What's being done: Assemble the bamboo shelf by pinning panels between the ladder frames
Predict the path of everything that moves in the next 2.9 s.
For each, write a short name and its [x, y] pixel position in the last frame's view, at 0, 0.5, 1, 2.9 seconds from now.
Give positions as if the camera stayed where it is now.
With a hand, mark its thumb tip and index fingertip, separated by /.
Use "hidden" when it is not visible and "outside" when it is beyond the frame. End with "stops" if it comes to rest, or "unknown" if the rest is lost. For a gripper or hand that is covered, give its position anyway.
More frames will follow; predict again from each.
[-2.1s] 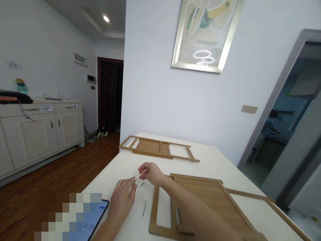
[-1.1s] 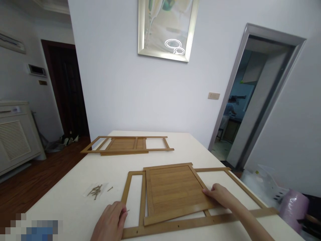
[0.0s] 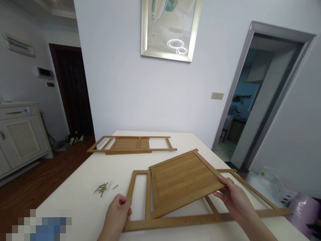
bamboo ladder frame: [196, 197] [198, 198] [199, 189] hidden
bamboo shelf panel: [185, 181] [184, 169] [186, 167] [231, 199]
left hand: [133, 196]/[128, 204] [135, 195]/[129, 202] [129, 193]/[128, 192] unknown
right hand: [217, 176]/[219, 175] [218, 157]/[216, 158] [219, 157]/[223, 160] outside/[275, 210]

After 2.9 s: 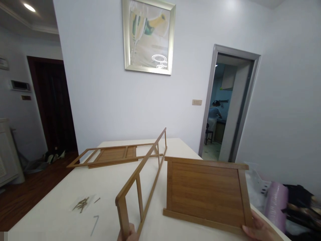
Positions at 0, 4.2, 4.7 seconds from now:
bamboo shelf panel: [206, 193] [185, 196] [187, 194]
right hand: [241, 220]/[234, 195] [164, 177]/[144, 171] [163, 181]/[144, 168]

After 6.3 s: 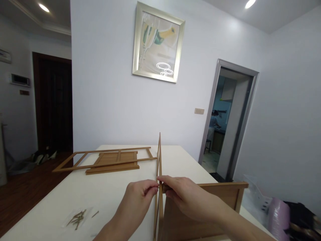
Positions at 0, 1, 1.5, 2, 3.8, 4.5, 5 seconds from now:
bamboo ladder frame: [159, 181] [158, 180] [153, 180] [150, 180] [152, 189] [150, 192] [151, 189]
bamboo shelf panel: [203, 214] [202, 213] [196, 213] [192, 213] [198, 216] [197, 217] [196, 215]
brass screw: [159, 186] [157, 188] [156, 188] [155, 188] [148, 186] stops
left hand: [156, 186]/[162, 189] [153, 185]/[161, 181] [147, 187]/[157, 195] [146, 187]/[156, 194] outside [94, 209]/[96, 214] [128, 218]/[133, 211]
right hand: [170, 191]/[156, 180] [167, 190]/[156, 181] [166, 192]/[160, 177] [164, 189]/[160, 175] [160, 190]/[147, 184] stops

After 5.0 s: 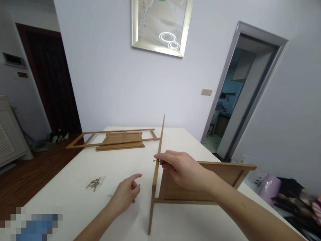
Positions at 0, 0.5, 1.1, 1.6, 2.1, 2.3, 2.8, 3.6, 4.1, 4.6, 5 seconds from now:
bamboo ladder frame: [159, 162] [152, 164] [148, 166] [155, 164] [158, 163] stops
bamboo shelf panel: [202, 183] [194, 188] [185, 186] [197, 184] [201, 184] [202, 185] [206, 184] [206, 186] [206, 186] [203, 186] [203, 185]
silver hex key: [110, 196] [110, 196] [110, 196] [110, 196] [110, 196] [110, 196] [115, 195] [150, 155] [154, 156] [156, 155] [158, 155]
left hand: [138, 185]/[141, 180] [148, 194]/[151, 194] [146, 200]/[151, 201] [148, 199]/[152, 206] [148, 203]/[153, 201] [130, 202]/[132, 203] [109, 197]/[109, 204] [150, 157]/[148, 151] [155, 156]/[154, 151] [157, 155]/[159, 158] [157, 155]/[161, 158]
right hand: [167, 164]/[154, 159] [164, 163]/[153, 159] [162, 162]/[154, 158] [166, 162]/[154, 157] [168, 163]/[155, 158] [168, 162]/[154, 156] [168, 161]/[159, 145] [168, 162]/[158, 147] [168, 163]/[155, 153] [167, 161]/[156, 153] [166, 160]/[157, 150]

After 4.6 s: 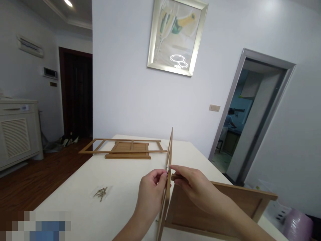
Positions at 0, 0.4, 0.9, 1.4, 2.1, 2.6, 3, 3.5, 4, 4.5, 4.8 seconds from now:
silver hex key: [167, 170] [169, 171] [170, 172] [162, 171] [159, 169] [153, 177] [159, 171] [159, 172] [159, 174] [159, 171] [159, 170]
left hand: [168, 171]/[169, 173] [168, 170]/[171, 173] [167, 171]/[169, 169] [156, 168]/[160, 169] [157, 169]/[158, 165] [154, 163]/[154, 164] [154, 163]/[152, 164] [156, 164]/[153, 166] [156, 166]/[152, 174] [152, 173]/[155, 169] [152, 169]/[155, 164]

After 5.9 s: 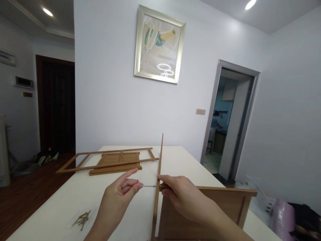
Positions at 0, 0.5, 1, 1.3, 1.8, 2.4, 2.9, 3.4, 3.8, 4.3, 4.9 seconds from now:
left hand: [141, 182]/[141, 176] [140, 183]/[141, 180] [141, 184]/[140, 182] [140, 182]/[138, 174] [140, 182]/[141, 181] [140, 183]/[142, 185] [142, 184]/[140, 179] [141, 182]/[138, 179] [141, 181]/[138, 180] [144, 180]/[140, 181] [142, 186]/[142, 182]

